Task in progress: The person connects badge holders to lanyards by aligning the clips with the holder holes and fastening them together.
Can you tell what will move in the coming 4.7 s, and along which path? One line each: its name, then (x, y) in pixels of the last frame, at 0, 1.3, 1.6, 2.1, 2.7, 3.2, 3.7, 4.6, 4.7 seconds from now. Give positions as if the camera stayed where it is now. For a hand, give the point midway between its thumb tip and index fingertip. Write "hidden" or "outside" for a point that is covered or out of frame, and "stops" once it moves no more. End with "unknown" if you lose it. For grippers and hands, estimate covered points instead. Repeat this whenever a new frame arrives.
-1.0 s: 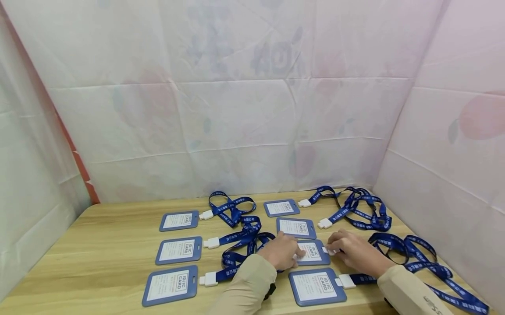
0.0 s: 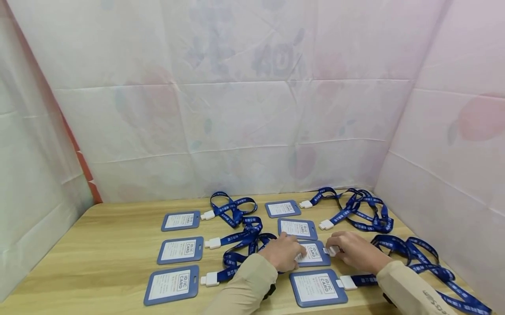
left hand: (311, 266) (306, 234) (305, 231) (305, 231) (307, 231) (308, 236) (304, 239) (301, 239) (300, 240)
right hand: (342, 257) (339, 227) (337, 227) (333, 227) (332, 230) (336, 231) (334, 232) (328, 230) (327, 231)

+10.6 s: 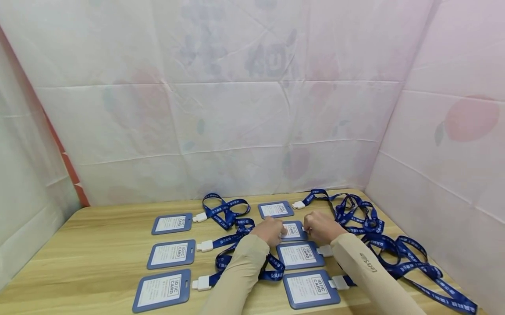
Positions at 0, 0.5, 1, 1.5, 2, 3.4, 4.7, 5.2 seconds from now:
left hand: (292, 240) (292, 240) (291, 240) (291, 241) (291, 241) (292, 240) (281, 212) (282, 212)
right hand: (315, 233) (314, 232) (312, 233) (314, 233) (314, 233) (314, 232) (315, 214) (313, 209)

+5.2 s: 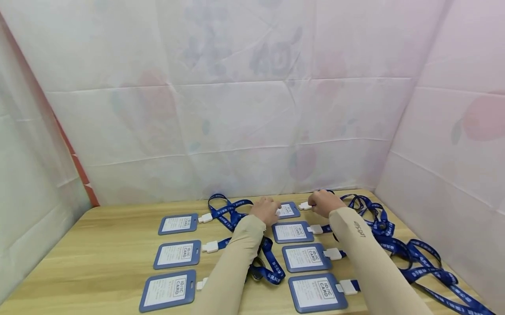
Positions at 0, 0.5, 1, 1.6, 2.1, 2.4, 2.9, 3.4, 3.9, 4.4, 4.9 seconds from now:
left hand: (288, 213) (287, 211) (286, 214) (286, 216) (286, 221) stops

